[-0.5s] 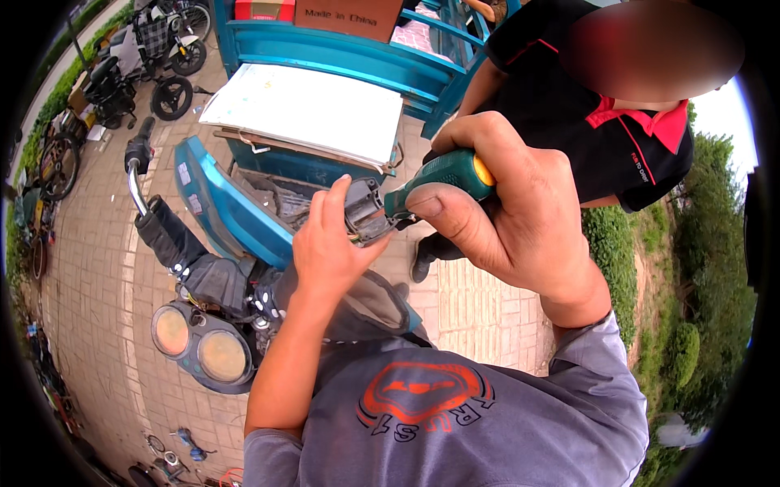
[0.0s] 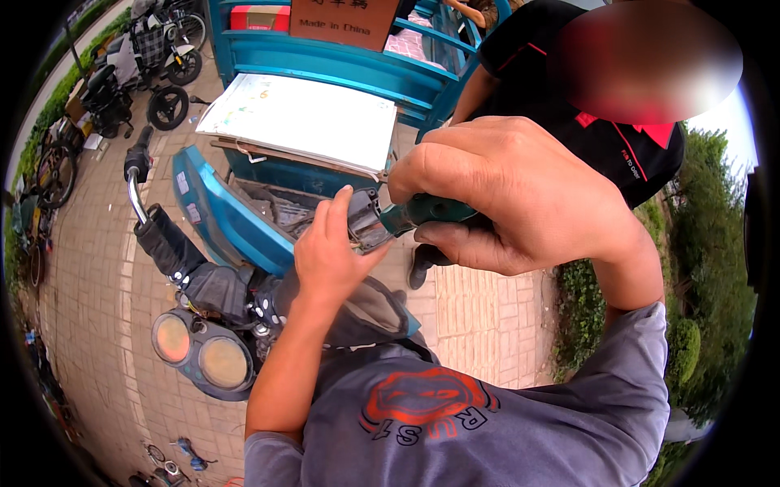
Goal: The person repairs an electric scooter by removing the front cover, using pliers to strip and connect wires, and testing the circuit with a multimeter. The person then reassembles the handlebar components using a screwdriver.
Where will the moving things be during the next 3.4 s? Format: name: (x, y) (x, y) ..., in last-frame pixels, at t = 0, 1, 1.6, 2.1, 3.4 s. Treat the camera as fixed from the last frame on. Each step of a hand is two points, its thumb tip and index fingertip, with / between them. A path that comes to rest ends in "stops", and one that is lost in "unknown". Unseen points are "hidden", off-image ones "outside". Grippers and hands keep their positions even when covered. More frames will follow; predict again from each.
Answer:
green and yellow screwdriver: (420, 212) (421, 215) (415, 210) (432, 195) (440, 217)
right hand: (431, 232)/(418, 182) (436, 242)/(430, 197) (440, 234)/(431, 191) (446, 221)/(440, 185) (443, 226)/(426, 193)

